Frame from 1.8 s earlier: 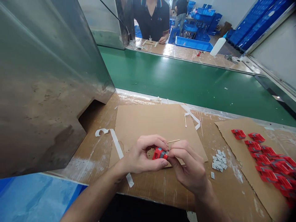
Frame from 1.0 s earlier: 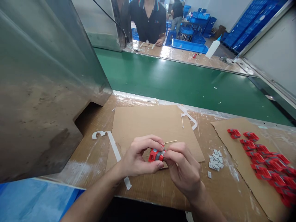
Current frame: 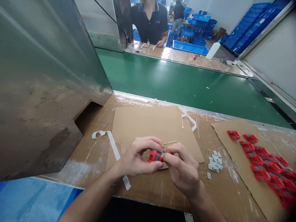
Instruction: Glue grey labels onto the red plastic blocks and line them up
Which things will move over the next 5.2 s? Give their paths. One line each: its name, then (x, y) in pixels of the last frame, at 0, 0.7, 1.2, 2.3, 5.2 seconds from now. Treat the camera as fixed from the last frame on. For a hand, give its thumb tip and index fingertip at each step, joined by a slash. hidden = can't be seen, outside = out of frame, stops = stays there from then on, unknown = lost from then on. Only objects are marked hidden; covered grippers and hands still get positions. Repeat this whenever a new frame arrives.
red plastic block: (156, 156) (156, 156) (156, 153) (157, 150) hidden
left hand: (164, 168)/(165, 155) (162, 176)/(161, 152) (163, 170)/(160, 151) (161, 161)/(158, 147) outside/(10, 197)
right hand: (169, 155)/(160, 161) (167, 157)/(161, 158) (168, 155)/(160, 156) (165, 156)/(160, 156) (168, 161)/(164, 153)

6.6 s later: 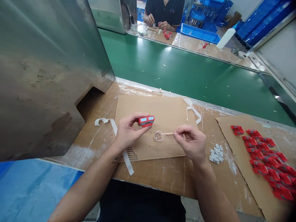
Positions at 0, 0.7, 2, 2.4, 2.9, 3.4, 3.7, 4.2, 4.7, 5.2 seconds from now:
red plastic block: (146, 121) (157, 131) (149, 121) (157, 126) (162, 130) (162, 131) (162, 131) (160, 132) (159, 136) (161, 137)
small grey label: hidden hidden hidden (190, 140) (164, 135) (163, 136) (163, 137) (161, 137) (161, 139) (161, 131)
wooden cotton swab: (168, 134) (168, 135) (161, 139) (161, 139) (161, 139) hidden hidden hidden hidden hidden
left hand: (152, 126)/(150, 117) (163, 137)/(160, 130) (155, 126)/(150, 115) (160, 134)/(157, 121) (163, 145)/(165, 127) (163, 143)/(163, 129) (163, 143)/(163, 130) (161, 143)/(163, 130) (162, 144)/(162, 132) (166, 157)/(162, 128)
right hand: (174, 133)/(176, 134) (174, 136)/(178, 137) (217, 150)/(216, 150) (191, 140)/(189, 139) (167, 134)/(175, 136) (165, 135)/(173, 139) (165, 136)/(174, 139) (164, 137)/(169, 134) (165, 140)/(165, 134) (163, 139)/(165, 136)

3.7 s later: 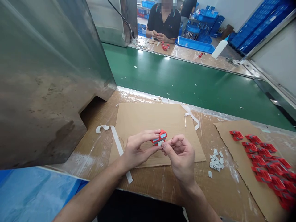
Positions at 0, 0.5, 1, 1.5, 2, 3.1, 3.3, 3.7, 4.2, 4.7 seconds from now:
red plastic block: (160, 138) (158, 139) (157, 142) (158, 144) (157, 148) (159, 148) (159, 149) (155, 149) (157, 150) (155, 153)
small grey label: (160, 143) (159, 144) (159, 146) (159, 138) (158, 141) (164, 146) (164, 146) (161, 147) (163, 147) (162, 149)
left hand: (161, 150)/(161, 136) (159, 149)/(160, 137) (160, 150)/(160, 138) (164, 163)/(160, 135) (162, 165)/(161, 141) (164, 165)/(162, 142) (164, 164)/(162, 143) (160, 163)/(159, 141) (161, 166)/(162, 143) (161, 169)/(164, 144)
right hand: (163, 142)/(171, 145) (161, 143)/(167, 140) (163, 146)/(162, 141) (161, 146)/(162, 143) (161, 148)/(160, 149) (162, 151)/(164, 151) (164, 150)/(164, 152) (163, 153)/(161, 150) (167, 151)/(159, 151) (168, 152)/(160, 153)

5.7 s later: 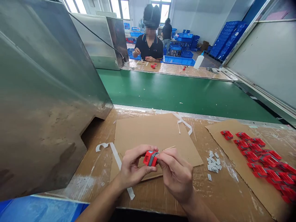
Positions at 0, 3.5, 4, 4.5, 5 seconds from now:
red plastic block: hidden (122, 180) (145, 137) (145, 138) (148, 143)
wooden cotton swab: hidden (156, 156) (155, 151) (160, 150) (159, 144)
left hand: (158, 173)/(156, 150) (125, 183)/(123, 160) (148, 141)/(146, 135) (147, 141)/(146, 136) (152, 146)/(149, 141)
right hand: (163, 158)/(155, 160) (168, 159)/(166, 151) (158, 150)/(156, 153) (164, 148)/(165, 150) (167, 142)/(170, 143)

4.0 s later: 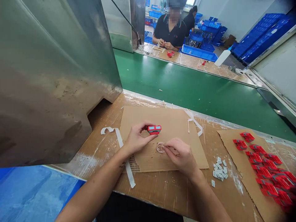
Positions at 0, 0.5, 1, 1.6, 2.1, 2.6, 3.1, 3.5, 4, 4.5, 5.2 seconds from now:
red plastic block: (154, 129) (153, 131) (157, 137) (158, 139) (157, 137) (151, 131) (153, 134) (162, 140) (163, 142) (159, 141) (158, 146)
small grey label: hidden hidden hidden hidden hidden hidden (216, 157) (170, 146) (164, 147) (161, 146) (164, 145)
wooden cotton swab: (163, 147) (168, 146) (170, 141) (168, 143) (177, 146) (162, 152) (162, 152) (162, 152) (162, 152) (162, 152) hidden
left hand: (157, 135)/(155, 128) (156, 134)/(155, 129) (161, 141)/(159, 135) (161, 143)/(160, 137) (159, 140)/(159, 135) (154, 136)/(152, 124) (157, 139)/(155, 126) (164, 151)/(165, 135) (164, 152)/(166, 141) (163, 150)/(161, 138) (163, 160)/(158, 142)
right hand: (166, 146)/(164, 149) (172, 146)/(172, 147) (181, 140)/(184, 142) (174, 143)/(175, 145) (182, 147)/(184, 147) (225, 153)/(219, 150) (222, 160)/(220, 157) (171, 147)/(172, 145) (165, 146)/(170, 148) (166, 147)/(165, 137) (168, 148)/(159, 148)

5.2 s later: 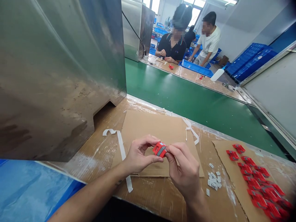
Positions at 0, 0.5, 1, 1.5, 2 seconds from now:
red plastic block: (160, 150) (161, 152) (163, 153) (162, 156) (162, 163)
small grey label: (166, 149) (167, 152) (168, 155) (167, 158) hidden
left hand: (164, 162)/(161, 146) (165, 166)/(163, 147) (164, 170)/(165, 149) (163, 172)/(166, 151) (166, 177)/(168, 157)
right hand: (169, 152)/(162, 151) (171, 155)/(164, 156) (172, 157)/(169, 158) (171, 158)/(165, 158) (170, 159)/(164, 159)

